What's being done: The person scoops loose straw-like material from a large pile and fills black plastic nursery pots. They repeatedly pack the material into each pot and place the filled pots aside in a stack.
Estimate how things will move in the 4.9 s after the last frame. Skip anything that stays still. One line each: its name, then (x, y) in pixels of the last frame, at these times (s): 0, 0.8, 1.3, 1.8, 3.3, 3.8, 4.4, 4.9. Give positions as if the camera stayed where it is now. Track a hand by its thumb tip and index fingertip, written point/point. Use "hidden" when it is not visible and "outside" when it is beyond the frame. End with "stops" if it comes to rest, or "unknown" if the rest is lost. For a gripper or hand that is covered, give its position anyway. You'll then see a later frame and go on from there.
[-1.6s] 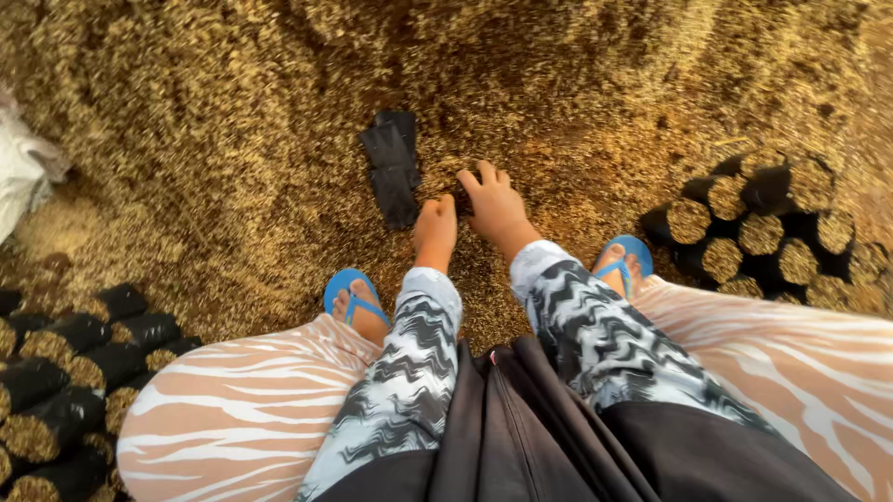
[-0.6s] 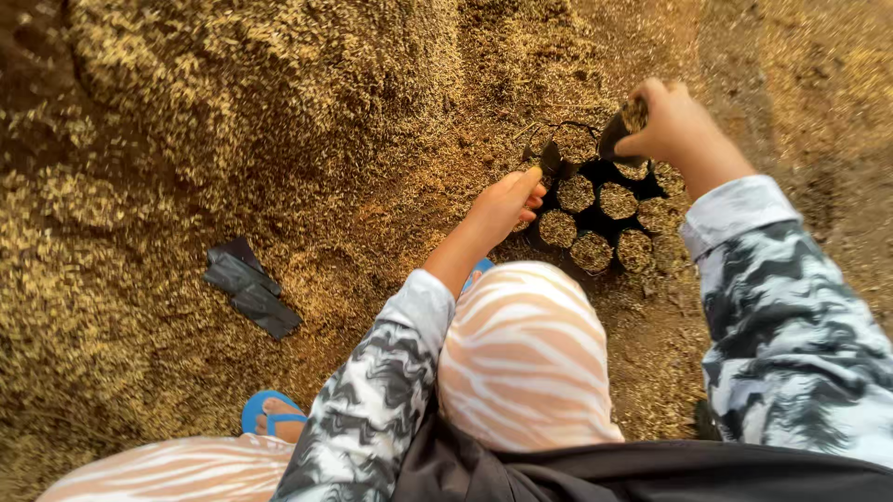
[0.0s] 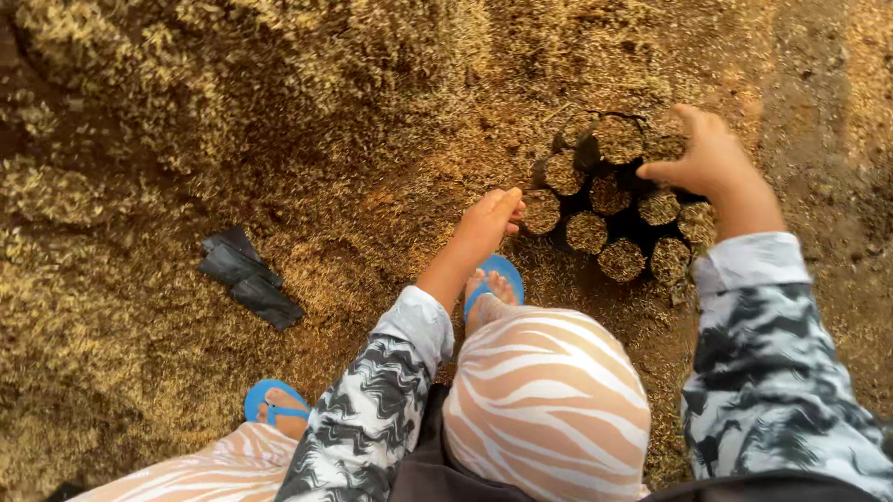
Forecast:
black plastic nursery pot packed with husks: (661, 153) hidden hidden (666, 118) stops
black plastic nursery bag pot: hidden (236, 228) (230, 240) (244, 244) (333, 257) (358, 256) (351, 283) (364, 260)
left hand: (515, 194)/(524, 206) (278, 270)/(262, 275) (255, 294)/(251, 301) (210, 309)/(211, 315) (299, 267)/(308, 275) (320, 305)/(317, 305) (324, 317)/(310, 314) (318, 290)/(322, 298)
right hand: (641, 174)/(679, 105) (256, 241)/(240, 210) (228, 247)/(237, 213) (242, 261)/(253, 243) (349, 269)/(351, 261) (381, 256)/(384, 244) (368, 294)/(368, 257) (384, 252)/(374, 236)

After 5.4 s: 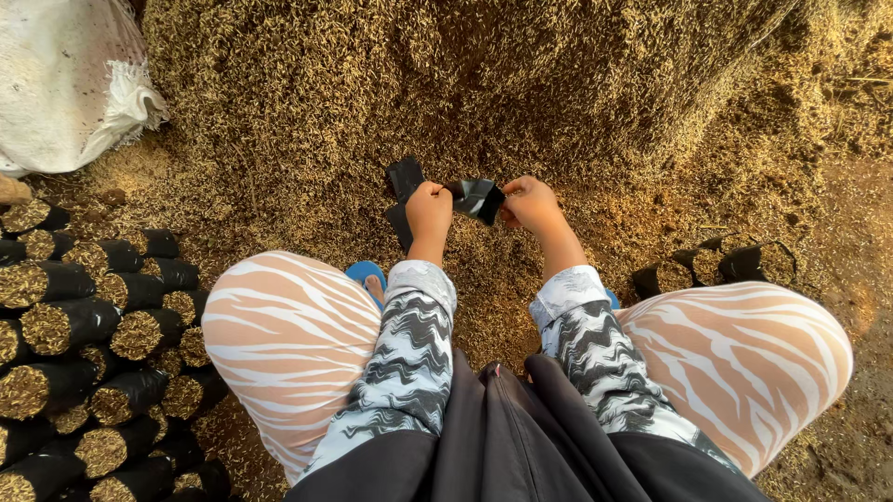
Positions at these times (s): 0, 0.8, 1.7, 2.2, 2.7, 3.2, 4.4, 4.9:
black plastic nursery bag pot: (477, 199) (483, 193) (502, 188) (492, 200) (489, 202) (489, 199) (493, 190) (426, 153)
left hand: (444, 191)/(444, 192) (460, 179)/(456, 178) (471, 168)/(470, 182) (473, 182)/(466, 188) (473, 178)/(468, 174) (465, 175)/(460, 179) (485, 197)/(484, 185) (411, 150)/(407, 156)
right hand: (507, 203)/(503, 194) (484, 169)/(494, 194) (487, 208)/(492, 214) (469, 237)/(491, 235) (510, 185)/(497, 192) (509, 180)/(500, 187) (496, 166)/(482, 183) (435, 205)/(443, 171)

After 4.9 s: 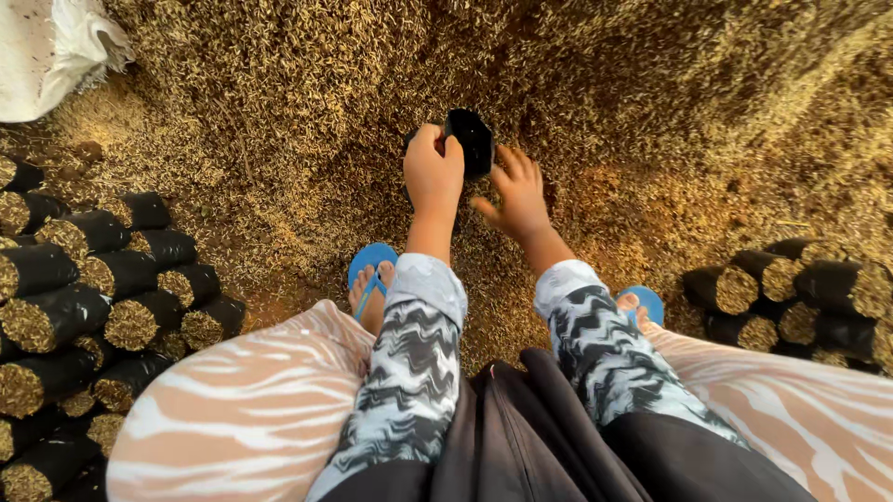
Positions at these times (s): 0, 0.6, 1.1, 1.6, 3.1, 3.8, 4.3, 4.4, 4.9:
black plastic nursery bag pot: (470, 144) (499, 170) (501, 183) stops
left hand: (452, 139)/(446, 146) (482, 164)/(476, 166) (488, 181)/(481, 176) (485, 175)/(478, 170) (504, 195)/(483, 196) (493, 193)/(486, 195) (493, 195)/(479, 204) stops
right hand: (475, 200)/(487, 161) (520, 201)/(523, 182) (508, 154)/(510, 144) (531, 180)/(534, 172) (543, 176)/(544, 170) (521, 184)/(548, 171) (669, 74)/(712, 49) (673, 62)/(736, 30) (568, 131)/(585, 97)

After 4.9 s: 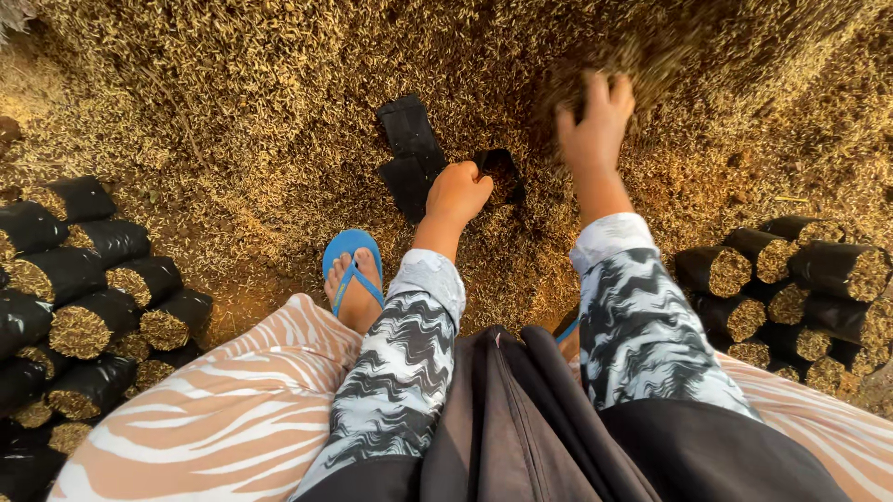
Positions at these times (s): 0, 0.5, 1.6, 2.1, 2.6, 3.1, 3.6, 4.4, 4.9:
black plastic nursery bag pot: (498, 176) (503, 175) (506, 180) (510, 181) (497, 173) (513, 166) (507, 181) (507, 173) (515, 183)
left hand: (485, 180)/(473, 190) (488, 180)/(480, 183) (485, 184)/(475, 191) (492, 221)/(478, 216) (483, 229)/(471, 230) (498, 221)/(487, 215) (495, 193)/(480, 198) (487, 179)/(485, 178) (502, 200)/(499, 200)
right hand: (564, 116)/(585, 79) (525, 166)/(520, 154) (563, 160)/(559, 146) (546, 176)/(550, 176) (542, 249)/(549, 243) (554, 187)/(555, 178) (542, 218)/(550, 162) (521, 202)/(498, 176) (516, 228)/(507, 196)

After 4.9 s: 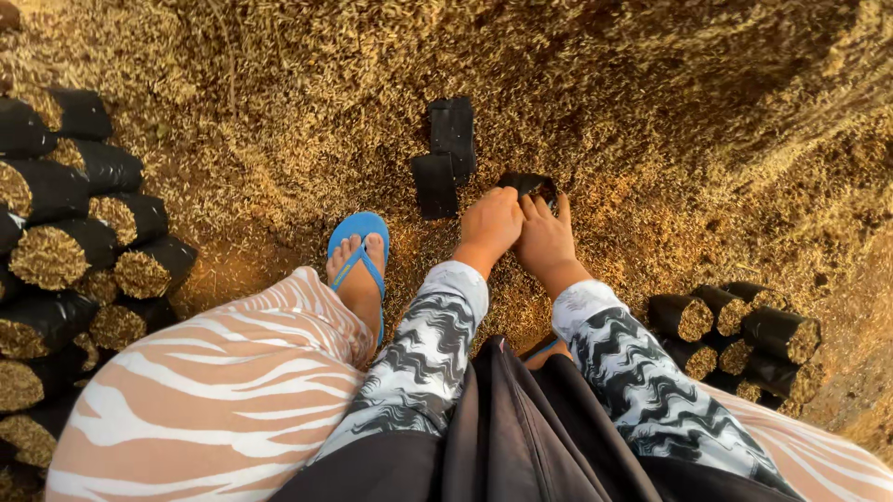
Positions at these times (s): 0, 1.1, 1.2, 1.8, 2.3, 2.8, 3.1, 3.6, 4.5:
left hand: (515, 203)/(511, 203) (511, 172)/(508, 154) (512, 168)/(512, 161) (525, 161)/(518, 161) (508, 172)/(488, 156) (503, 178)/(488, 179) (504, 176)/(489, 180) (501, 178)/(490, 178) (497, 180)/(484, 180)
right hand: (520, 233)/(516, 202) (528, 204)/(524, 184) (519, 211)/(516, 181) (511, 215)/(524, 169) (523, 207)/(524, 185) (561, 137)/(584, 100) (549, 164)/(557, 147) (536, 174)/(531, 163) (513, 236)/(519, 219)

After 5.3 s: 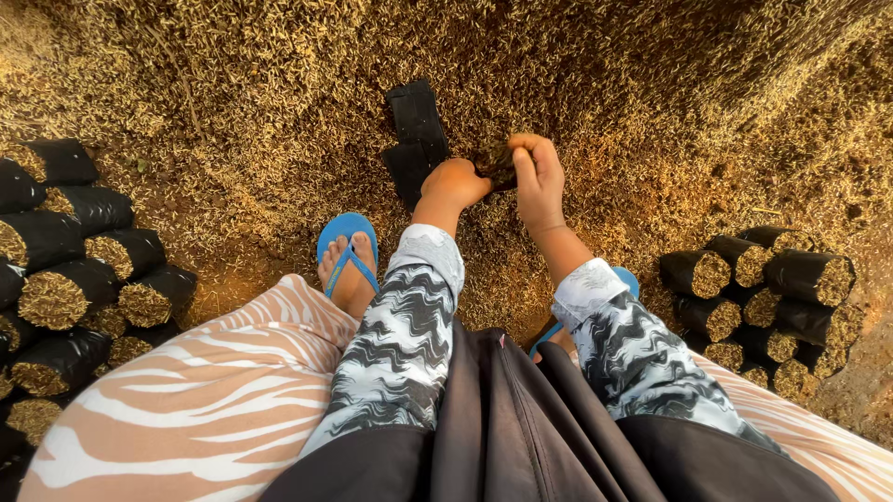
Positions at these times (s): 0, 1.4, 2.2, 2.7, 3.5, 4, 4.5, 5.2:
black plastic nursery bag pot: (495, 169) (499, 165) (490, 167) (492, 172) (502, 175) (516, 170) stops
left hand: (488, 186)/(469, 184) (491, 161)/(474, 162) (488, 172)/(469, 169) (484, 162)/(471, 168) (481, 164)/(470, 169) (527, 139)/(508, 148) (565, 144)/(548, 149) (571, 146)/(559, 150)
right hand: (520, 154)/(512, 146) (513, 167)/(526, 155) (498, 123)/(492, 109) (514, 176)/(496, 163) (612, 152)/(628, 110) (707, 79)/(740, 69) (709, 74)/(735, 56) (673, 146)/(699, 126)

